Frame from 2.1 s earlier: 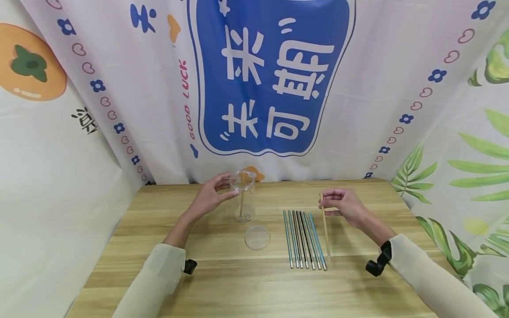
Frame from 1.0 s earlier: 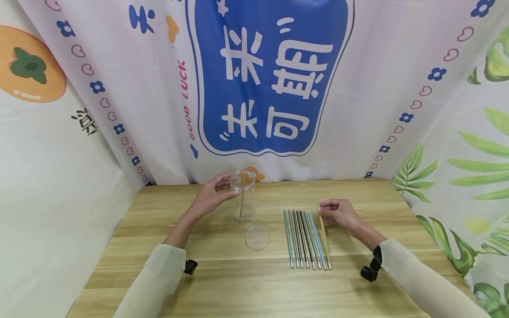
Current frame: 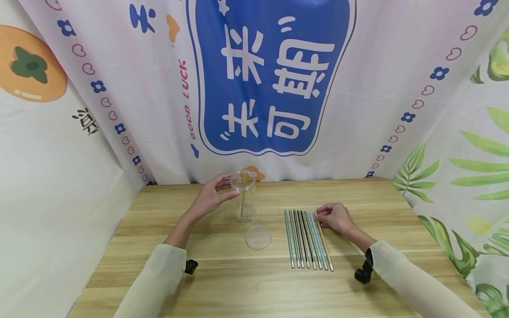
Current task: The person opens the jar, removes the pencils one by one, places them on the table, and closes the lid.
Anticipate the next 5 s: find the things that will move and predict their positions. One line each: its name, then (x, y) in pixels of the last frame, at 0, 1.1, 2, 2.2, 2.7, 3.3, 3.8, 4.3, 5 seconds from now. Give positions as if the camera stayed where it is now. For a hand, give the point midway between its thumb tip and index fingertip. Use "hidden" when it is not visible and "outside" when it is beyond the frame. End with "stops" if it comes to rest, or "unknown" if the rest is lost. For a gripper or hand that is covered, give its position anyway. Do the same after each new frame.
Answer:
gold pencil: (324, 240) (324, 243) (327, 255) stops
right hand: (309, 215) (308, 212) (285, 196) (279, 195) (260, 187) (246, 175) (238, 174) (235, 174) (233, 174)

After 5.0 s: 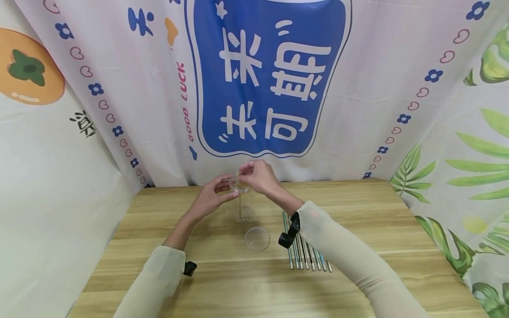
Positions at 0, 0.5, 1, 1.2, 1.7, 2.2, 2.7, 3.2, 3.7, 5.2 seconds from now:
gold pencil: (240, 198) (238, 199) (237, 200) (236, 200) (237, 200) (236, 196) (238, 188) (242, 177) (250, 166) (282, 167)
right hand: (232, 175) (228, 177) (226, 183) (226, 183) (226, 183) (227, 180) (233, 171) (240, 163) (252, 149) (291, 140)

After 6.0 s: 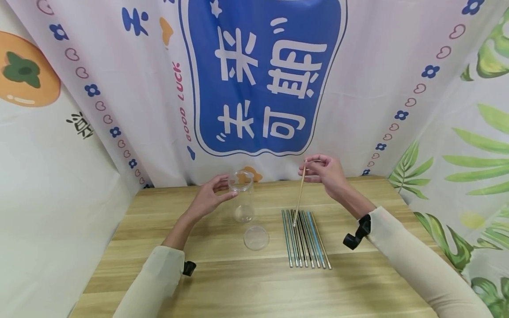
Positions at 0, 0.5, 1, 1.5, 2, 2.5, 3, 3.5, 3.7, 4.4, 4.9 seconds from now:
gold pencil: (301, 193) (311, 210) (323, 220) (326, 231) (323, 235) (324, 237) (325, 237) (323, 238) (323, 238) (321, 239) (319, 237)
right hand: (297, 162) (306, 178) (312, 193) (313, 201) (311, 206) (309, 210) stops

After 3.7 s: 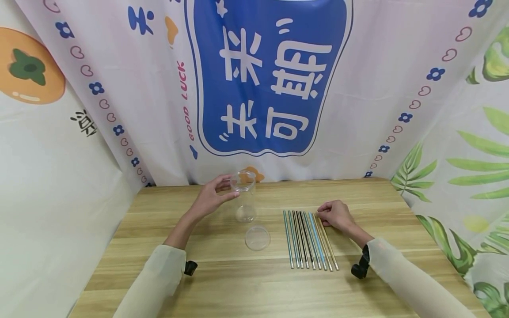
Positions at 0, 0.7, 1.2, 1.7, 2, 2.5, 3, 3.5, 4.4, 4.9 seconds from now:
clear round plastic jar lid: (258, 238) (258, 238) (258, 238) (258, 238) (258, 238) (258, 238) (258, 238) (257, 238) (262, 228) (266, 207)
right hand: (310, 213) (310, 215) (309, 213) (297, 215) (285, 221) (269, 230) (255, 237) (250, 239) (256, 228) (261, 206)

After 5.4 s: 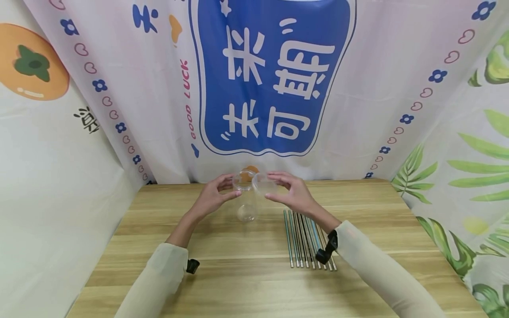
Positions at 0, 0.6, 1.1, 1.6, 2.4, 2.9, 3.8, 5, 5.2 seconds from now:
clear round plastic jar lid: (264, 184) (253, 177) (247, 177) stops
right hand: (259, 187) (248, 179) (241, 178) (239, 179) (239, 179) (238, 179) (242, 180) stops

